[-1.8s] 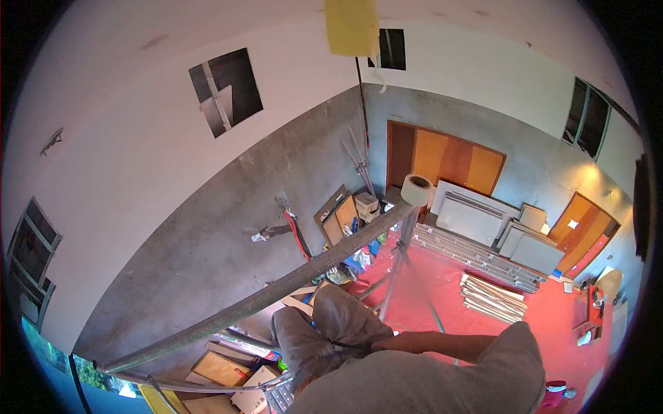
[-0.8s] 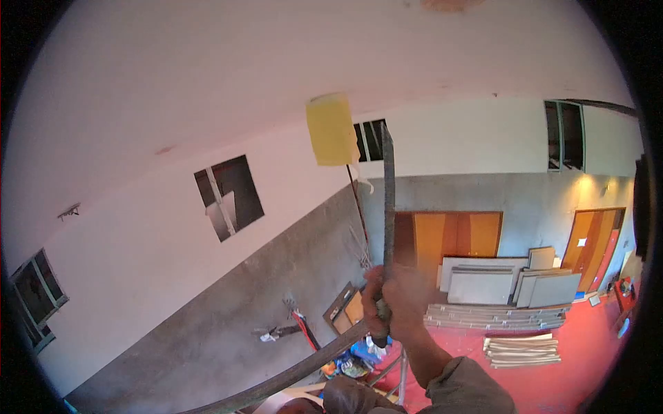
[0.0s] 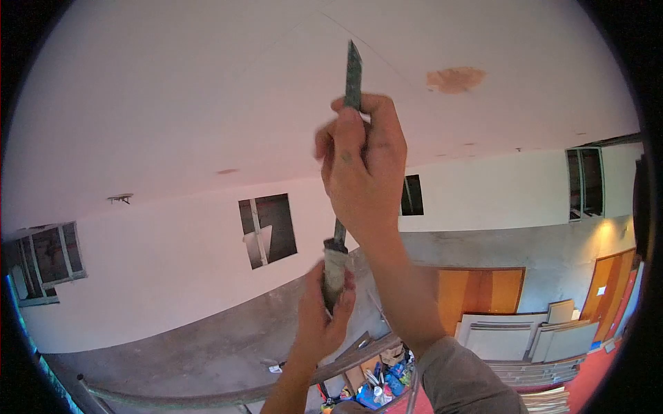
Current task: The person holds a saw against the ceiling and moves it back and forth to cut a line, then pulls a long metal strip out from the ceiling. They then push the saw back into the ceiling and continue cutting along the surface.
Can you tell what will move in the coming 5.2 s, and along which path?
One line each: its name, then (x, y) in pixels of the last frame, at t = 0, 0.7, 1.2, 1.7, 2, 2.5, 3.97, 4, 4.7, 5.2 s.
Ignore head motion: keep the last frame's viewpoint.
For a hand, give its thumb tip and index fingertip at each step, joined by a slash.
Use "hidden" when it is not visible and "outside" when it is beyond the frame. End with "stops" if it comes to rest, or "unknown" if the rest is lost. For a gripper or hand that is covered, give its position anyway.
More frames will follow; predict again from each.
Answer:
narrow hand saw with a cloth-wrapped handle: (340, 228) (325, 213) (324, 201) (305, 187) (304, 194) (331, 196) (318, 184) (321, 184) (384, 178) (384, 174)
left hand: (350, 292)/(332, 261) (331, 242)/(322, 221) (329, 242)/(328, 228) (306, 221)/(306, 211) (304, 221)/(317, 219) (332, 221)/(349, 242) (325, 207)/(341, 224) (331, 207)/(346, 225) (373, 204)/(407, 228) (376, 197)/(407, 228)
right hand: (347, 111)/(334, 109) (317, 74)/(315, 69) (308, 40)/(307, 63) (300, 43)/(306, 58) (296, 37)/(300, 57) (314, 24)/(302, 53) (305, 25)/(302, 47) (307, 30)/(304, 48) (300, 55)/(318, 53) (307, 41)/(311, 43)

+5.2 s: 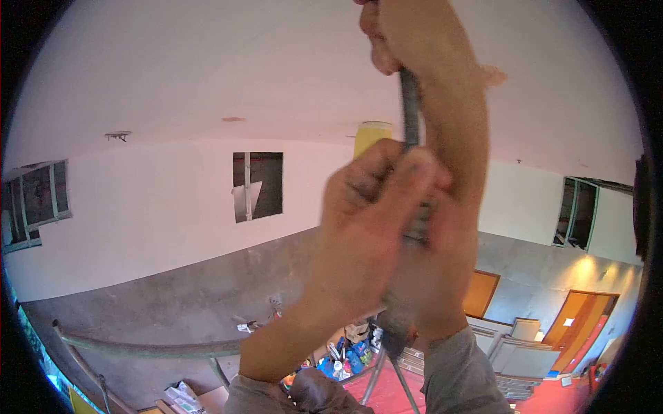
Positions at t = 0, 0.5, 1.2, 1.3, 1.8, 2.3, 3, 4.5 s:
narrow hand saw with a cloth-wrapped handle: (412, 131) (386, 129) (428, 126) (416, 129) (357, 119) (371, 116) (379, 79) (385, 140)
left hand: (413, 141)/(433, 177) (388, 143)/(411, 171) (429, 139)/(452, 170) (420, 140)/(442, 169) (362, 130)/(383, 157) (382, 121)/(400, 152) (386, 92)/(413, 120) (340, 224)/(344, 196)
right hand: (360, 2)/(361, 6) outside/(357, 20) (388, 7)/(374, 41) (385, 8)/(370, 42) outside/(350, 28) (361, 11)/(358, 22) outside/(366, 8) (359, 48)/(358, 83)

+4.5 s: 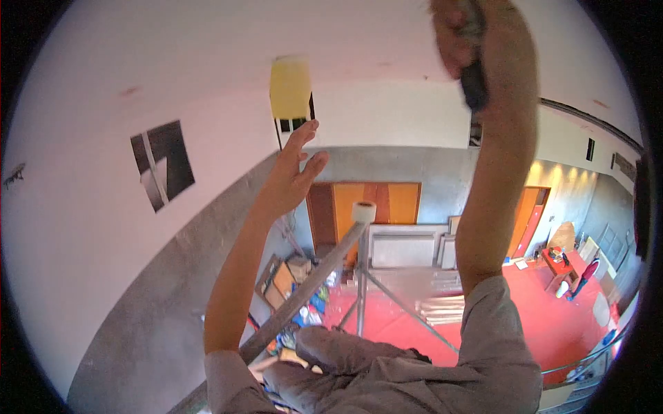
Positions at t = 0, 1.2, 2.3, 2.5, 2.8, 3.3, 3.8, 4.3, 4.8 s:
narrow hand saw with a cloth-wrapped handle: (472, 57) (478, 38) outside outside outside outside outside outside outside
left hand: (326, 159)/(317, 127) (339, 264)/(336, 253) (338, 270)/(332, 251) (339, 270)/(331, 250) (337, 265)/(332, 247) (338, 268)/(331, 248) stops

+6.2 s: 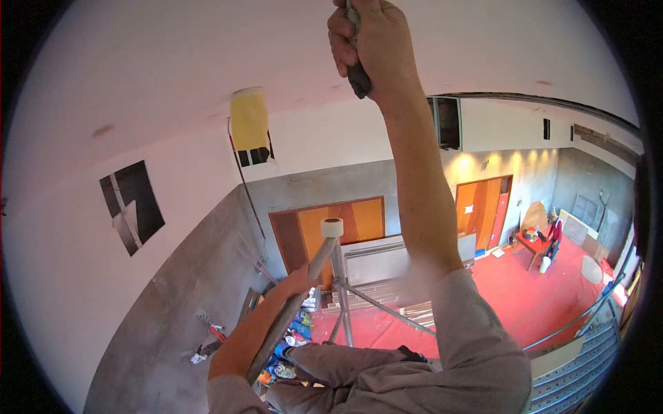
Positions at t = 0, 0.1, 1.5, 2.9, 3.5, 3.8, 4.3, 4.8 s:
narrow hand saw with a cloth-wrapped handle: (352, 19) (374, 21) (356, 16) (351, 26) (364, 33) (365, 59) (371, 28) (390, 89)
right hand: outside/(345, 5) outside/(363, 19) outside/(344, 9) outside/(342, 31) (369, 15)/(350, 46) outside/(341, 7) (373, 20)/(347, 53) (389, 106)/(370, 136)

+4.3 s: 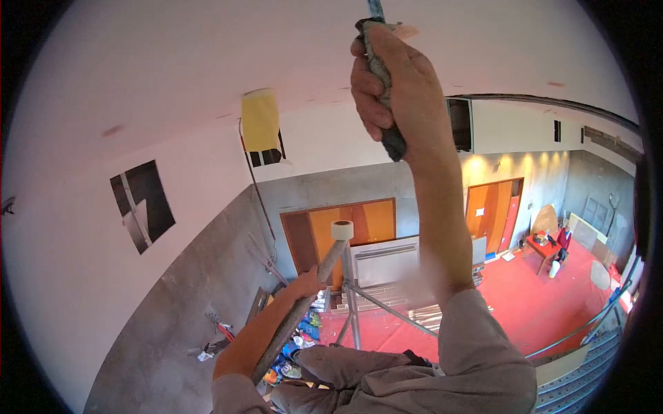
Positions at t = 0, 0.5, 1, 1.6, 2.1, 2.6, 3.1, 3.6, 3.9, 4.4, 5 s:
narrow hand saw with a cloth-wrapped handle: (374, 31) (395, 93) (331, 249) (270, 311) (300, 280) (318, 281) (334, 282) (311, 177) (334, 128) (332, 107) (337, 95)
left hand: (325, 285)/(315, 267) (326, 287)/(314, 267) (327, 282)/(322, 270) (260, 319)/(251, 314) (290, 296)/(285, 287) (264, 301)/(266, 287) (275, 265)/(254, 247) (271, 327)/(265, 339) (280, 320)/(271, 327) stops
right hand: (375, 23)/(350, 57) (394, 110)/(375, 140) (339, 252)/(342, 242) (293, 306)/(300, 297) (312, 276)/(319, 269) (319, 290)/(319, 282) (343, 290)/(337, 289) (346, 239)/(328, 223) (368, 204)/(346, 177) (363, 183)/(338, 155) (366, 168)/(335, 139)

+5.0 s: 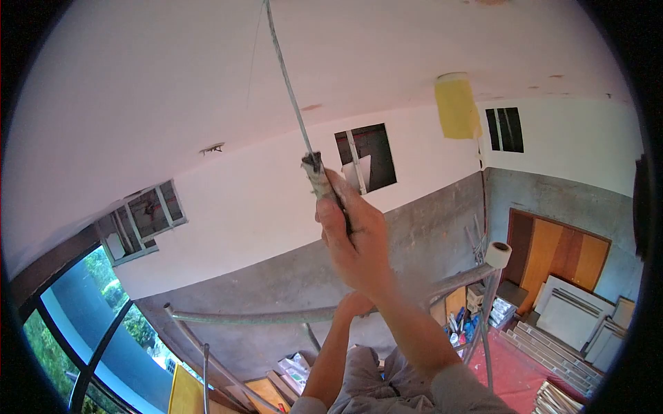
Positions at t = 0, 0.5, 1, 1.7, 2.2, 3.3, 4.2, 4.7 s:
narrow hand saw with a cloth-wrapped handle: (305, 135) (262, 78) (255, 35) (262, 59) (265, 65) (260, 72) (271, 85) (262, 74)
left hand: (378, 296)/(374, 295) (378, 291)/(377, 290) (268, 45)/(265, 51) (271, 62)/(283, 72) (268, 69)/(273, 78) (263, 58)/(277, 70) (268, 92)/(284, 104) (262, 86)/(276, 96)
right hand: (324, 199)/(322, 168) (262, 127)/(269, 117) (247, 74)/(268, 58) (250, 103)/(270, 88) (250, 106)/(269, 89) (255, 101)/(272, 82) (258, 131)/(277, 116) (253, 125)/(266, 104)

